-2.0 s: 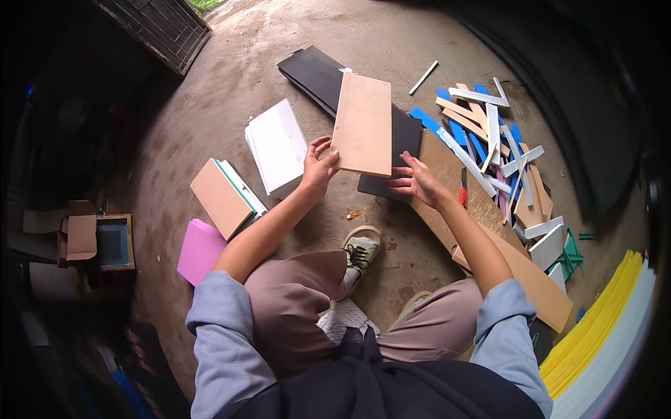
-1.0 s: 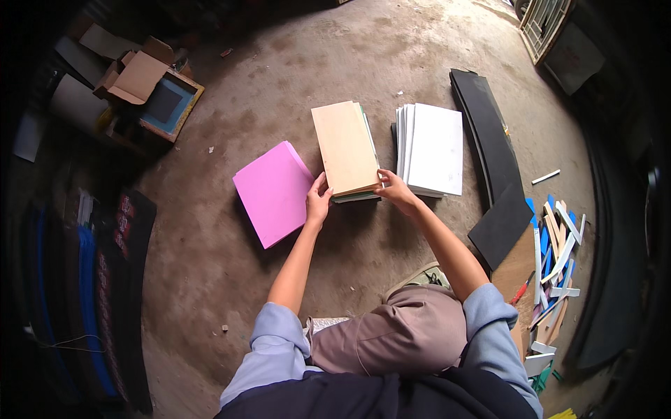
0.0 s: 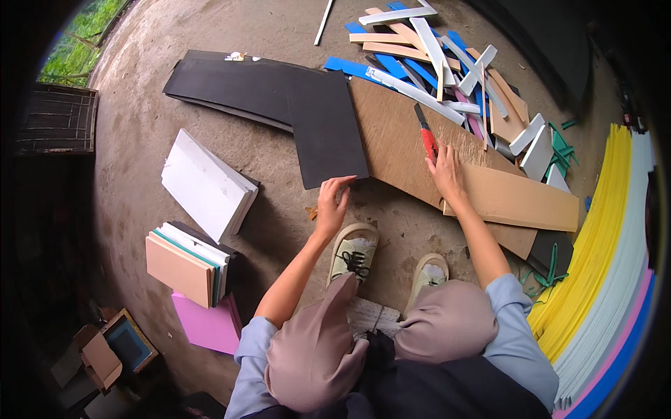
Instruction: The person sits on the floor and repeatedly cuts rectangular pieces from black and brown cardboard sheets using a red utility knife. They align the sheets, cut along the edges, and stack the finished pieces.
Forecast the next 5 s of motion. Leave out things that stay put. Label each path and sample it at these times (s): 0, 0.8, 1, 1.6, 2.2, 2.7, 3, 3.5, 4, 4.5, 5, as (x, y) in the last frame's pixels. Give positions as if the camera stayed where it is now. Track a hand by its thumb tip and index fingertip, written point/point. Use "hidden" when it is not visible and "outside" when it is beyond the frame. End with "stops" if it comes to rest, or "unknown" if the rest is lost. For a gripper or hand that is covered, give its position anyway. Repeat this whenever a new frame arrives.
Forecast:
red utility knife: (428, 138) (528, 219) (547, 223) (549, 180) (458, 140) (488, 160) (496, 169) (502, 172) (494, 163) stops
black rectangular template sheet: (327, 130) (327, 130) (327, 130) (327, 130) (315, 126) (387, 125) (407, 139) (417, 154) (409, 156) (405, 143) (402, 144)
long tan sheet: (511, 198) (523, 201) (539, 199) (494, 157) (446, 144) (504, 155) stops
left hand: (350, 190)/(355, 177) (445, 216)/(479, 187) (462, 196)/(477, 179) (369, 108)/(373, 114) (302, 137)/(294, 146) (350, 83)/(341, 85) (390, 103)/(379, 96) (376, 119)/(368, 109) (358, 159)/(353, 140) (350, 146)/(345, 129) (348, 153)/(346, 133)
right hand: (431, 160)/(443, 141) (524, 222)/(521, 219) (540, 226)/(537, 222) (541, 188)/(540, 181) (451, 155)/(463, 143) (477, 174)/(486, 167) (490, 183)/(498, 176) (498, 184)/(507, 174) (465, 171)/(472, 159) (465, 158)/(472, 146) (463, 159)/(469, 148)

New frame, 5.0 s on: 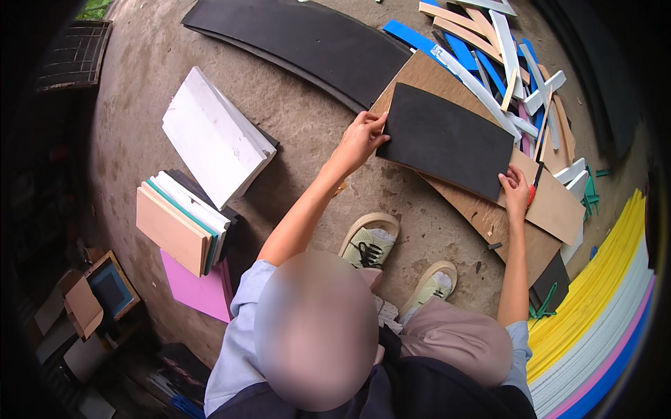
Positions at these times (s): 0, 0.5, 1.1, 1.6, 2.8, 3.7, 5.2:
red utility knife: (533, 191) (533, 191) (533, 191) (533, 191) (533, 191) (533, 191) (512, 158)
black rectangular template sheet: (446, 141) (445, 142) (445, 142) (446, 143) (446, 142) (463, 147) (453, 139)
left hand: (387, 137)/(389, 114) (386, 142)/(388, 110) (387, 141)/(393, 102) (378, 157)/(398, 129) (370, 158)/(388, 135) (468, 187)/(487, 156) (482, 184)/(497, 158)
right hand: (500, 174)/(509, 164) (500, 175)/(508, 165) (500, 177)/(509, 165) (490, 176)/(501, 162) (487, 176)/(498, 163) (514, 193)/(535, 188) (499, 170)/(499, 171)

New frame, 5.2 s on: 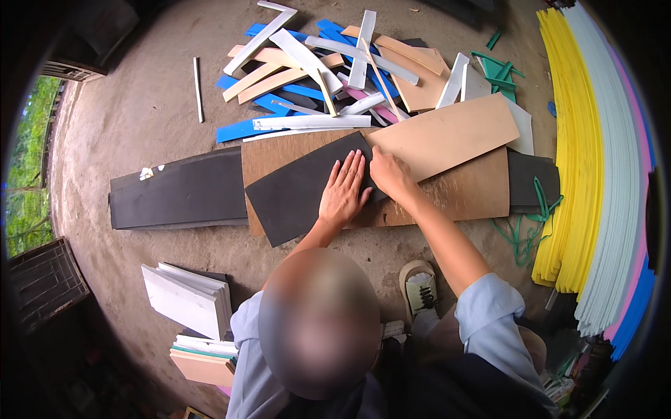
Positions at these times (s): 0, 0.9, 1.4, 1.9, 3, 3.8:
red utility knife: (370, 148) (381, 156) (407, 204) (428, 249) (391, 155) (405, 197)
black rectangular template sheet: (309, 188) (309, 188) (309, 188) (311, 187) (217, 143) (217, 143)
long tan sheet: (446, 137) (446, 137) (446, 137) (446, 137) (389, 165) (414, 188)
right hand: (377, 162)/(381, 160) (383, 169)/(388, 165) (380, 180)/(384, 178) (407, 219)/(408, 223) (392, 163)/(397, 165) (402, 201)/(409, 201)

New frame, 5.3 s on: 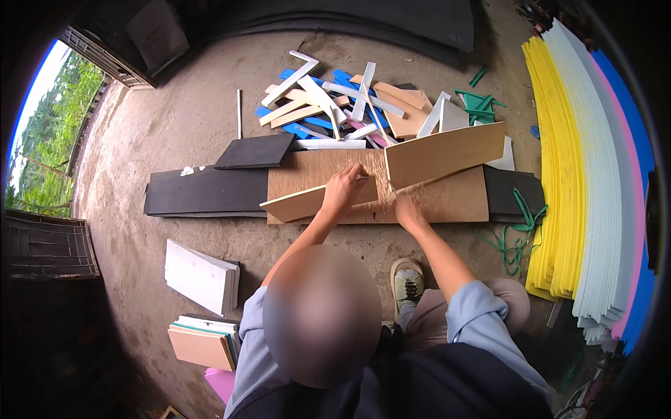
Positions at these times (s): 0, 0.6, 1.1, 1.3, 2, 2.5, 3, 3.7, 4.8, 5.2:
red utility knife: hidden (433, 113) (429, 172) (418, 190) (422, 202) (380, 185) (374, 169) (389, 184) stops
black rectangular template sheet: (255, 152) (255, 152) (255, 152) (255, 152) (255, 152) (251, 155) (290, 175) (325, 188) (295, 199) (295, 199)
long tan sheet: (446, 154) (490, 190) (490, 190) (490, 190) (446, 152) stops
tan rectangular sheet: (315, 200) (383, 161) (349, 114) (335, 126) (330, 195) (336, 191) (336, 191) (356, 187) (332, 200) (332, 202)
left hand: (366, 181)/(362, 175) (352, 136)/(345, 126) (296, 138)/(272, 148) (324, 149)/(293, 153) (308, 201)/(300, 179) (273, 162)/(255, 173) (280, 208)/(269, 195) (313, 219)/(295, 203) (293, 226)/(271, 208) (291, 225)/(269, 208)
right hand: (400, 199)/(403, 199) (418, 133)/(430, 119) (421, 132)/(425, 137) (407, 158)/(410, 157) (403, 186)/(401, 182) (368, 172)/(371, 166) (378, 180)/(381, 166) (358, 189)/(360, 179) (326, 188)/(324, 182) (325, 189)/(324, 182)

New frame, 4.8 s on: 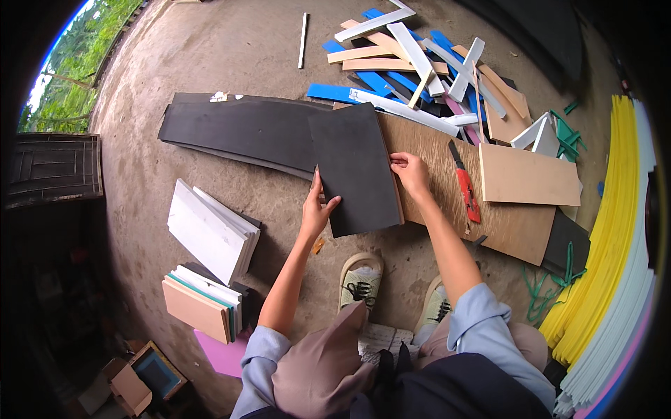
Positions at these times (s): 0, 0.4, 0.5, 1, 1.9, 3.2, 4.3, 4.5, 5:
red utility knife: (465, 186) (465, 186) (465, 186) (465, 186) (465, 186) (461, 172) (401, 160) (398, 168) (415, 242)
left hand: (339, 199)/(318, 169) (338, 198)/(316, 169) (337, 198)/(315, 169) (339, 199)/(317, 171) (350, 207)/(313, 176) (375, 194)/(365, 156) (376, 195)/(363, 134) stops
right hand: (393, 165)/(392, 156) (391, 165)/(392, 156) (390, 165)/(391, 156) (391, 164)/(390, 155) (403, 173)/(403, 163) (459, 188)/(467, 174) (386, 132)/(394, 120) (379, 128)/(386, 119) (403, 207)/(407, 204)

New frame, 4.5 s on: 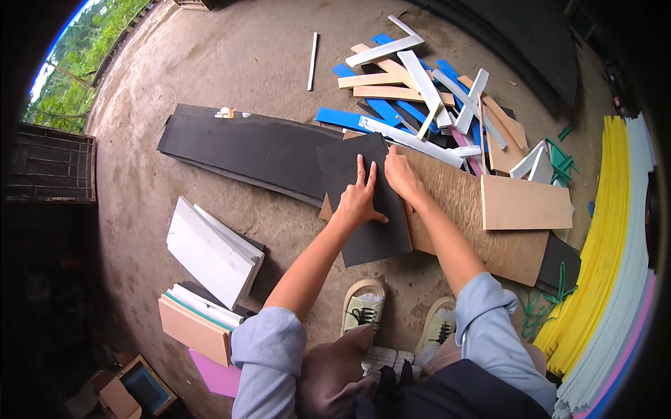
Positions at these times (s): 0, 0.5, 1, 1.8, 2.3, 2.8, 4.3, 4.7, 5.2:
red utility knife: (405, 197) (420, 270) (422, 223) (425, 266) (434, 255) (418, 226) (518, 256) (505, 272) (500, 276)
black rectangular template sheet: (364, 200) (364, 205) (364, 203) (365, 204) (363, 206) (366, 200) (340, 201) stops
left hand: (383, 224)/(373, 164) (383, 222)/(371, 162) (383, 221)/(371, 160) (383, 220)/(371, 160) (380, 219)/(368, 158) (388, 205)/(366, 172) (475, 187)/(480, 162) (485, 184)/(489, 166) (485, 187)/(491, 168)
right hand: (389, 157)/(396, 149) (409, 236)/(413, 232) (420, 228)/(425, 222) (406, 226)/(411, 223) (426, 249)/(431, 252) (402, 209)/(409, 207) (525, 213)/(529, 208) (505, 221)/(509, 213) (501, 219)/(505, 210)

